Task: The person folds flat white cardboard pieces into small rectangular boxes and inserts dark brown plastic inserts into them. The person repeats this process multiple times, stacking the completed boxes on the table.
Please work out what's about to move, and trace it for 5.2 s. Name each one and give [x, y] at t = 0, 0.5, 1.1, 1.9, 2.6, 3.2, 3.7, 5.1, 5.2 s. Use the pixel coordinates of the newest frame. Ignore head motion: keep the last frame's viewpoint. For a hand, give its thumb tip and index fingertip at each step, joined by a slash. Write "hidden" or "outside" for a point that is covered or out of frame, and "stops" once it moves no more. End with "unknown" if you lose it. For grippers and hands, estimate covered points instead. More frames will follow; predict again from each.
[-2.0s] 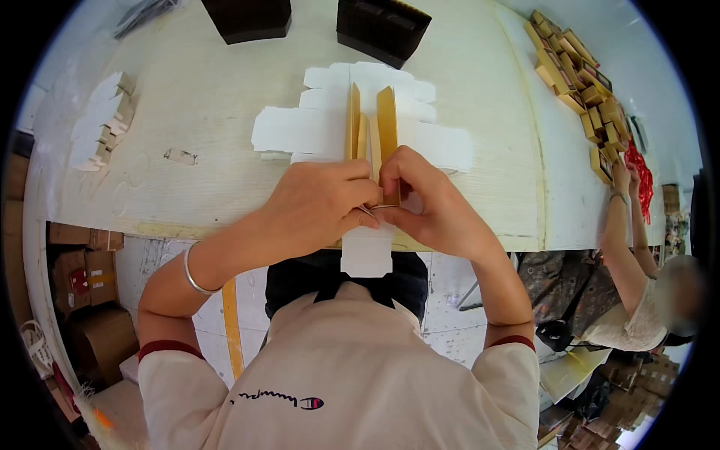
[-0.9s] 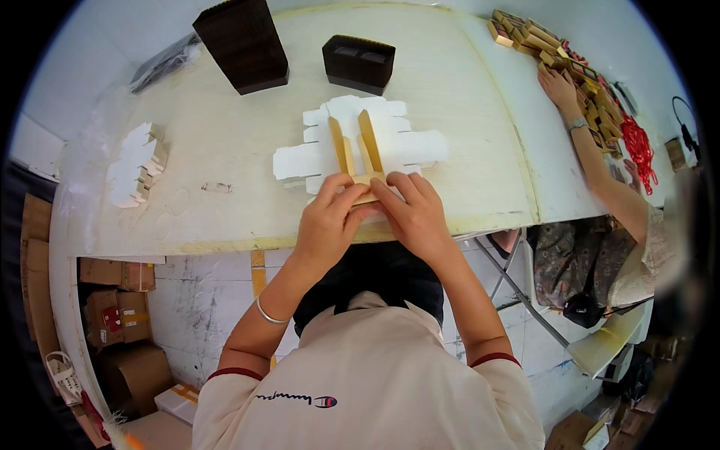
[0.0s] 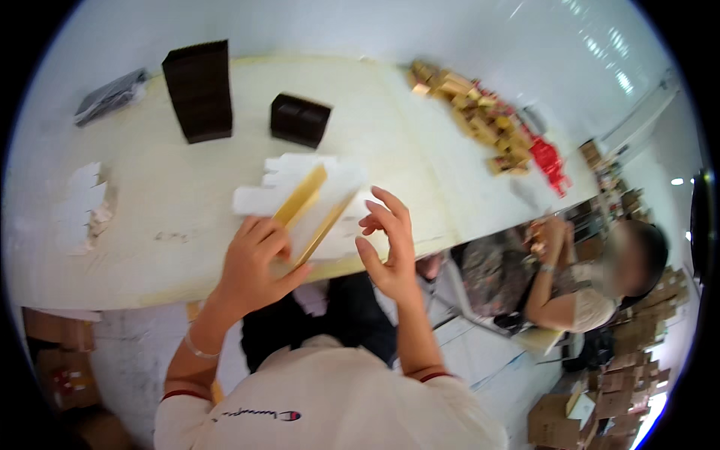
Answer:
gold and white cardboard box: [312, 219] [311, 236] [292, 220] [318, 230] [309, 216] [307, 214] [307, 212] [316, 220] [318, 220]
dark brown plastic insert: [300, 110] [300, 110] [300, 110] [300, 110] [300, 110] [300, 110] [300, 110] [325, 149] [333, 168]
left hand: [302, 268]/[283, 260] [296, 274]/[283, 267] [313, 251]/[312, 233] [296, 268]/[300, 263] [311, 252]/[314, 245] [313, 244]/[305, 221] [308, 253]/[306, 249] [303, 248]/[285, 201] [304, 248]/[287, 201]
right hand: [358, 244]/[365, 203] [350, 229]/[352, 217] [333, 234]/[320, 226] [351, 253]/[344, 225] [336, 259]/[325, 240] [320, 239]/[322, 228] [320, 252]/[319, 246] [349, 144]/[360, 151] [358, 158]/[368, 167]

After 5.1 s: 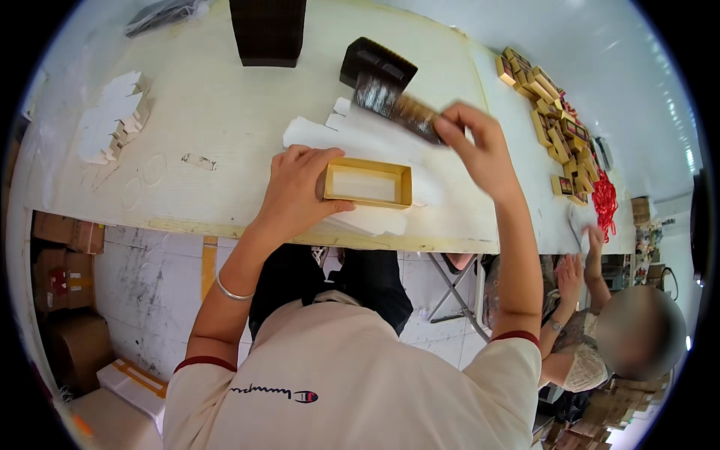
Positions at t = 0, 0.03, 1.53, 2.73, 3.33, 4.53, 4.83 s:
gold and white cardboard box: [368, 183] [369, 184] [366, 200] [363, 201] [455, 138] stops
dark brown plastic insert: [399, 109] [404, 133] [370, 194] [367, 197] [460, 135] stops
gold and white cardboard box: [366, 151] [366, 151] [366, 151] [366, 151] [354, 162] [349, 159] [349, 151]
left hand: [342, 208]/[338, 152] [344, 208]/[340, 153] [356, 227]/[361, 160] [358, 213]/[358, 153] [357, 229]/[350, 172] [339, 202]/[338, 193] [334, 171]/[332, 170]
right hand: [430, 112]/[438, 124] [436, 132]/[442, 145] [403, 231]/[391, 203] [367, 246]/[372, 217] [390, 225]/[392, 188] [375, 202]/[371, 189] [371, 171]/[361, 164]

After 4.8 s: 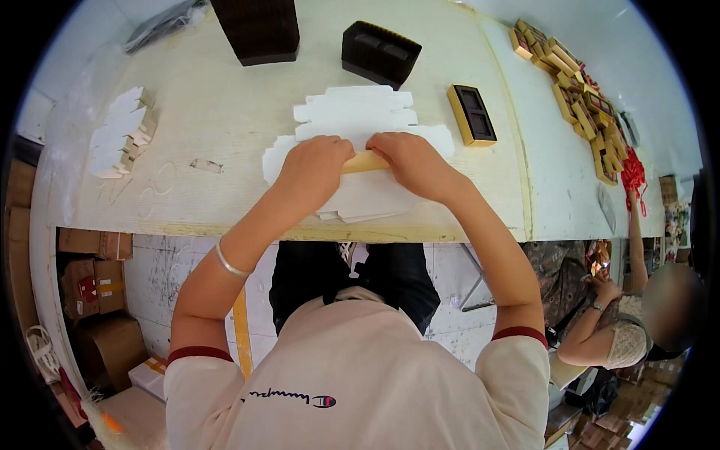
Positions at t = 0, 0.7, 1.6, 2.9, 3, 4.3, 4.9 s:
gold and white cardboard box: [359, 141] [358, 137] [366, 158] [364, 150] [356, 139] [368, 168] [367, 162]
left hand: [345, 162]/[343, 162] [335, 156]/[306, 82] [356, 201]/[354, 183] [328, 146]/[353, 127] [313, 132]/[342, 108] [367, 215]/[356, 203] [361, 191]/[361, 176]
right hand: [384, 160]/[373, 153] [424, 216]/[419, 170] [392, 205]/[390, 187] [378, 214]/[364, 188] [382, 200]/[367, 170] [384, 235]/[377, 205] [372, 199]/[379, 177]

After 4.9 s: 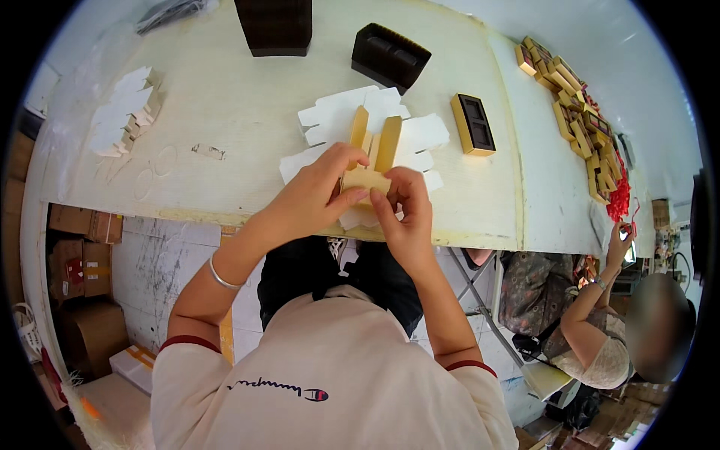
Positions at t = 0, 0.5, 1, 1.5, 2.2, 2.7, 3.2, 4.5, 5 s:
gold and white cardboard box: [370, 160] [371, 161] [371, 165] [389, 163] [372, 170] [368, 164] [367, 161] [372, 202] [382, 161]
left hand: [361, 188]/[362, 174] [352, 204]/[354, 197] [349, 203]/[356, 200] [375, 215]/[389, 189] [358, 223]/[356, 211] [369, 212]/[369, 205] [368, 208]/[373, 183] [332, 238]/[362, 146] [357, 187]/[351, 132]
right hand: [370, 198]/[380, 176] [372, 211]/[367, 197] [381, 214]/[381, 200] [401, 210]/[409, 208] [381, 217]/[391, 208] [396, 220]/[376, 174] [379, 203]/[386, 176] [429, 236]/[422, 233] [433, 84]/[429, 73]

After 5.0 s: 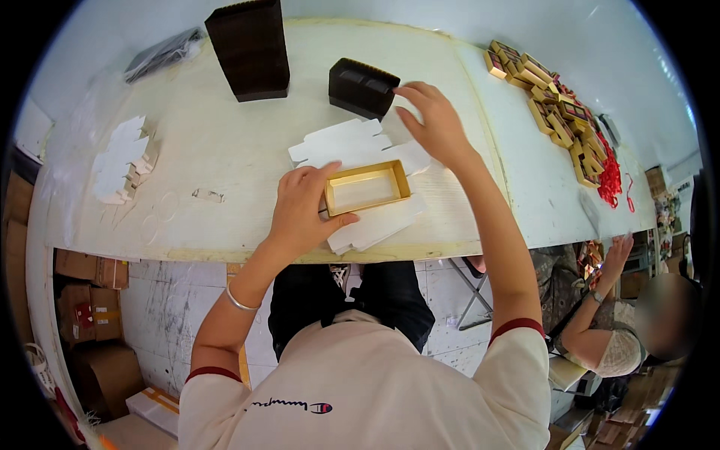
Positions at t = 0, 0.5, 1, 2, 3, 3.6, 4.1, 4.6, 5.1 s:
gold and white cardboard box: [367, 188] [367, 193] [382, 210] [361, 202] [462, 133] stops
dark brown plastic insert: [364, 78] [372, 58] [409, 207] [362, 197] [467, 128] stops
gold and white cardboard box: [356, 155] [356, 155] [356, 155] [356, 155] [361, 183] [356, 181] [356, 179] [354, 178] [361, 193]
left hand: [349, 215]/[337, 165] [348, 220]/[336, 163] [363, 236]/[373, 174] [374, 233]/[384, 185] [343, 240]/[343, 198] [357, 220]/[347, 203] [356, 213]/[350, 203] [346, 198]/[340, 198] [358, 213]/[331, 151]
right hand: [406, 109]/[401, 98] [395, 82]/[402, 82] [416, 188]/[431, 199] [413, 232]/[391, 206] [407, 224]/[407, 183] [393, 196]/[397, 192] [390, 214]/[381, 199] [380, 196]/[375, 190] [355, 245]/[348, 224]

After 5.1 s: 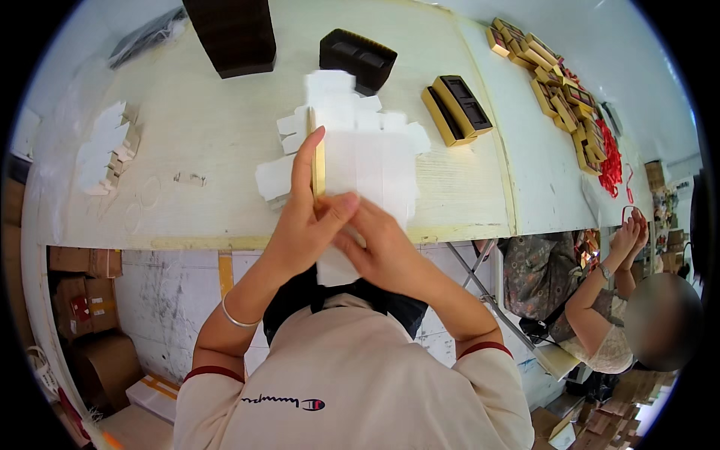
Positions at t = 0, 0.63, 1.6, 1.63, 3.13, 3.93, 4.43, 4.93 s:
gold and white cardboard box: [347, 174] [356, 179] [338, 163] [334, 163] [349, 178] [349, 173] [354, 187] [356, 182]
left hand: [343, 196]/[313, 128] [362, 201]/[364, 164] [324, 143]/[325, 126] [316, 136]/[315, 119] [347, 228]/[344, 215] [347, 212]/[343, 197] [323, 225]/[324, 218] [333, 231]/[340, 213]
right hand: [342, 230]/[333, 208] [369, 194]/[375, 184] [365, 180]/[362, 174] [364, 180]/[362, 174] [360, 236]/[349, 196] [356, 219]/[362, 205] [381, 201]/[377, 185] [377, 237]/[373, 215]

